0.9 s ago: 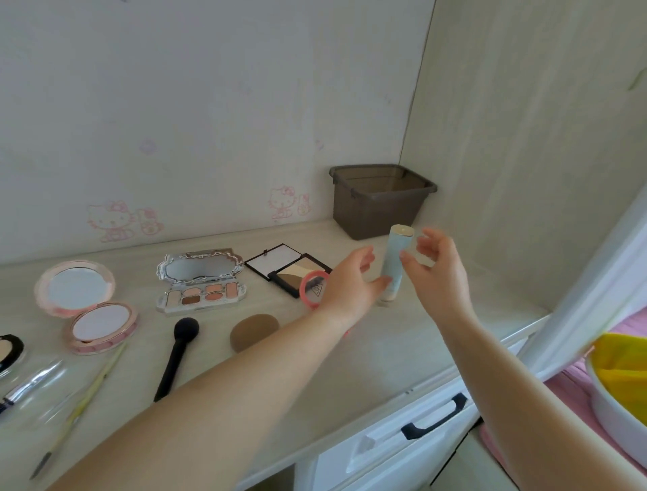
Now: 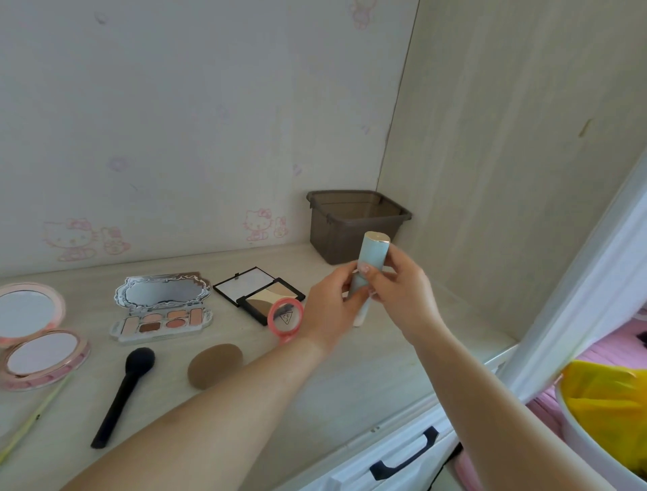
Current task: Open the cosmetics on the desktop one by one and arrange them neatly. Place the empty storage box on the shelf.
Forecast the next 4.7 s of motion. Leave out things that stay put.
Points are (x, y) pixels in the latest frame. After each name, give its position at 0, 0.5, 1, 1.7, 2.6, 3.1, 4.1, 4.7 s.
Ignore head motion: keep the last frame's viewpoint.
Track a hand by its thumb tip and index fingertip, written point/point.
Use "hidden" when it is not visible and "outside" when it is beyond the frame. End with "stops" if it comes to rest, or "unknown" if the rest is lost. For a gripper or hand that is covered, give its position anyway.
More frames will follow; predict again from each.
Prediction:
light blue pump bottle: (361, 292) (348, 295) stops
light blue cap with gold top: (374, 248) (398, 254) (384, 300) (374, 309) stops
left hand: (370, 282)/(368, 262) (360, 289)/(351, 276) (354, 291)/(346, 278) (355, 294)/(344, 278) (344, 289)/(319, 255) (287, 292)/(268, 258) (116, 243)/(99, 217) (219, 134)/(210, 131)
right hand: (360, 263)/(365, 251) (383, 258)/(401, 248) (373, 310)/(388, 291) (366, 323)/(379, 301) (361, 328)/(389, 290) (341, 305)/(381, 254) (143, 249)/(182, 201) (283, 138)/(315, 132)

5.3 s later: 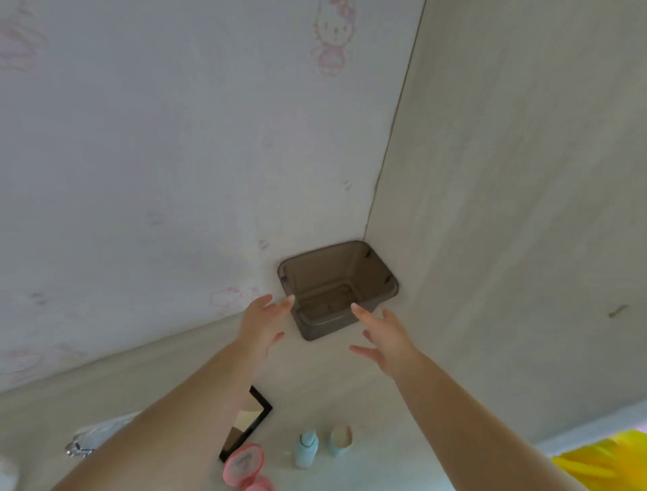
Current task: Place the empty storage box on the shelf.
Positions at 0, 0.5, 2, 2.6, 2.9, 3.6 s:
translucent brown storage box: (337, 289) (336, 287) (619, 190) hidden hidden hidden
left hand: (293, 294)/(272, 294) (300, 293)/(293, 290) outside/(633, 170) unknown
right hand: (349, 303)/(381, 304) (335, 307)/(338, 306) unknown

